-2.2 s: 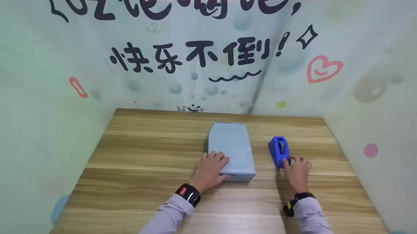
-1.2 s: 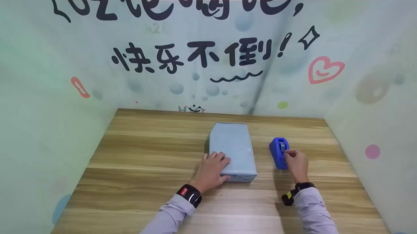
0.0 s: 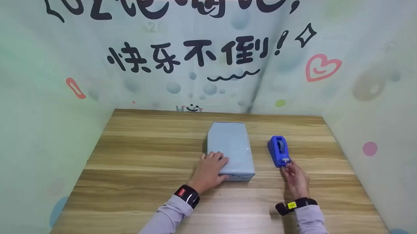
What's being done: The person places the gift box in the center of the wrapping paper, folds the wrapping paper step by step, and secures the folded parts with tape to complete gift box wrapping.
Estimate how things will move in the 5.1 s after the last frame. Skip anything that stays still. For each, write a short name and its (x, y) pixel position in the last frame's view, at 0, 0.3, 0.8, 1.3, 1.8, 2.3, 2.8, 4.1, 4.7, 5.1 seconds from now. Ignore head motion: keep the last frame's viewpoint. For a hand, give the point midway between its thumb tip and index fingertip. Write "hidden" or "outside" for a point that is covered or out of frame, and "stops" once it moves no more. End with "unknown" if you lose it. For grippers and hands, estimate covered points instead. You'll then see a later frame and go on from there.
piece of clear tape: (286, 162) (286, 163) (288, 163) (290, 165) (255, 169) (232, 171) hidden hidden hidden hidden
left hand: (228, 163) (228, 163) (228, 163) (228, 164) (228, 163) (226, 162) (226, 163) (228, 159) (212, 153) (216, 166)
right hand: (287, 157) (286, 159) (289, 159) (290, 160) (253, 158) (230, 164) (229, 165) (250, 152) (249, 159) (252, 169)

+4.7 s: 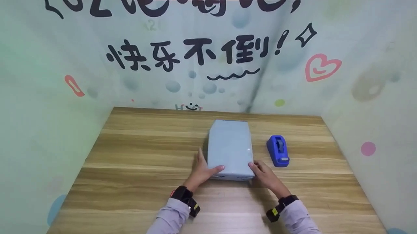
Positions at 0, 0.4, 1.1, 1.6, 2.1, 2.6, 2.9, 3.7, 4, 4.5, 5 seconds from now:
gift box in light blue wrapping paper: (231, 151) (233, 157) (236, 172) stops
left hand: (211, 152) (215, 165) (214, 178) (214, 140) (227, 142) (208, 133) (209, 149) (212, 153) (214, 153) (211, 154) (225, 156)
right hand: (248, 159) (251, 168) (253, 166) (254, 166) (256, 164) (258, 164) (257, 164) (259, 157) (260, 157) (258, 162) (260, 158)

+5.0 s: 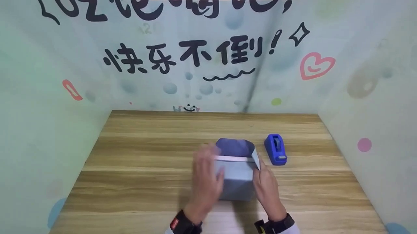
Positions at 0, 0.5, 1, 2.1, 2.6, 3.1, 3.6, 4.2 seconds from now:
left hand: (222, 155) (243, 181) (242, 181) (247, 179) (246, 180) (243, 176) (199, 153) (216, 161)
right hand: (257, 157) (255, 149) (264, 160) (251, 156) (244, 141) (247, 161) stops

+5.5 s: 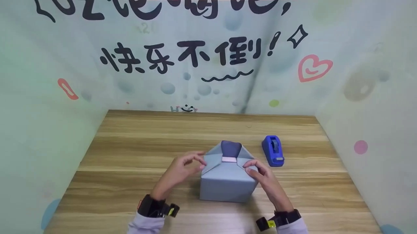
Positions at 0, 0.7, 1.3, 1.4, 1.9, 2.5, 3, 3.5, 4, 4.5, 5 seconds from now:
piece of clear tape: hidden hidden hidden hidden hidden hidden hidden (275, 150) (278, 158) (280, 162) (284, 165)
left hand: (204, 160) (211, 161) (211, 160) (211, 162) (215, 170) (217, 175) stops
right hand: (244, 163) (245, 161) (244, 161) (243, 163) (245, 166) (265, 165) (277, 152) (276, 147) (283, 147) (282, 158) (286, 159)

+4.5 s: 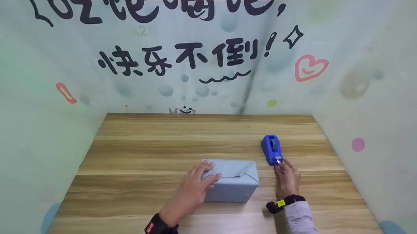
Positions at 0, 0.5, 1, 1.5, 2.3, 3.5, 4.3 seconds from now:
piece of clear tape: (279, 161) (283, 164) (232, 166) (222, 167) (223, 170) (221, 171) hidden
left hand: (217, 175) (217, 175) (218, 174) (217, 174) (217, 176) (209, 167) unknown
right hand: (281, 157) (285, 158) (231, 148) (220, 160) (221, 163) (239, 169) unknown

